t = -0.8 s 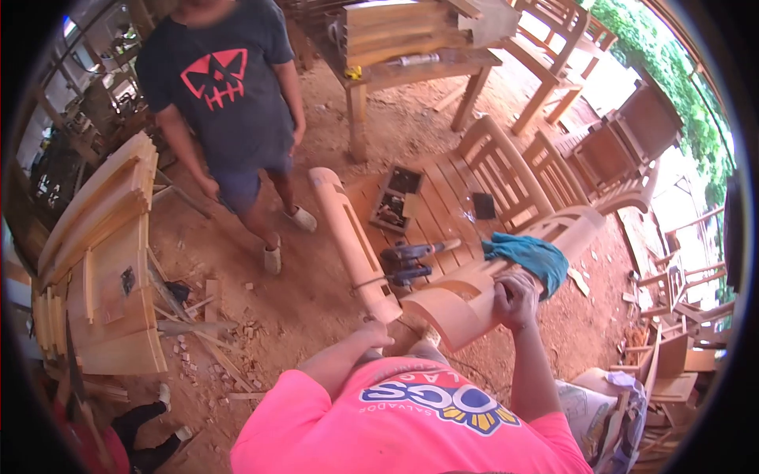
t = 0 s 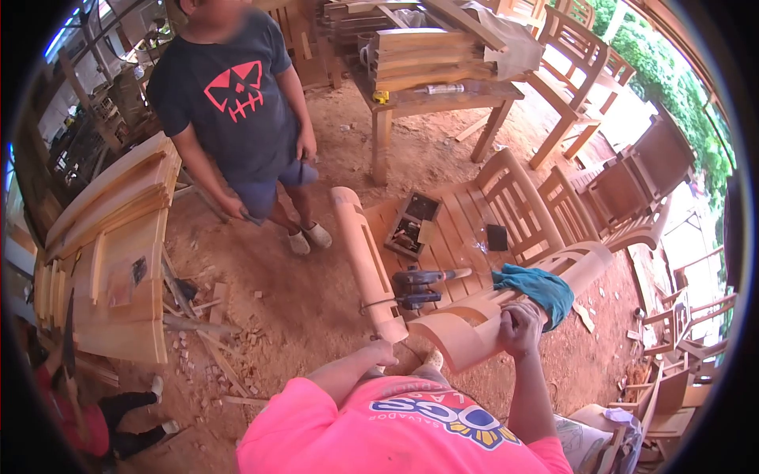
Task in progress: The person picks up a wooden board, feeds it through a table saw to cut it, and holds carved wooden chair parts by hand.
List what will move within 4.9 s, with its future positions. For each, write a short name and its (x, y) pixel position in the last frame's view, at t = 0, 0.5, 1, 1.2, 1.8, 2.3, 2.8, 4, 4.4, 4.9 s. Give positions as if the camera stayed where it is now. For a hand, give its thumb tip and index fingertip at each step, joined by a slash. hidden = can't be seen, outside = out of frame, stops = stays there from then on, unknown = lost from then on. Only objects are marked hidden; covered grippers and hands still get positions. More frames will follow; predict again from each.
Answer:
right hand: (509, 313)/(507, 313) (509, 315)/(507, 314) (508, 315)/(506, 313) (508, 315)/(507, 313) (509, 314)/(507, 312) (508, 315)/(507, 313) (509, 314)/(507, 313) (501, 314)/(499, 312) (498, 318)/(496, 315) (493, 314)/(494, 313)

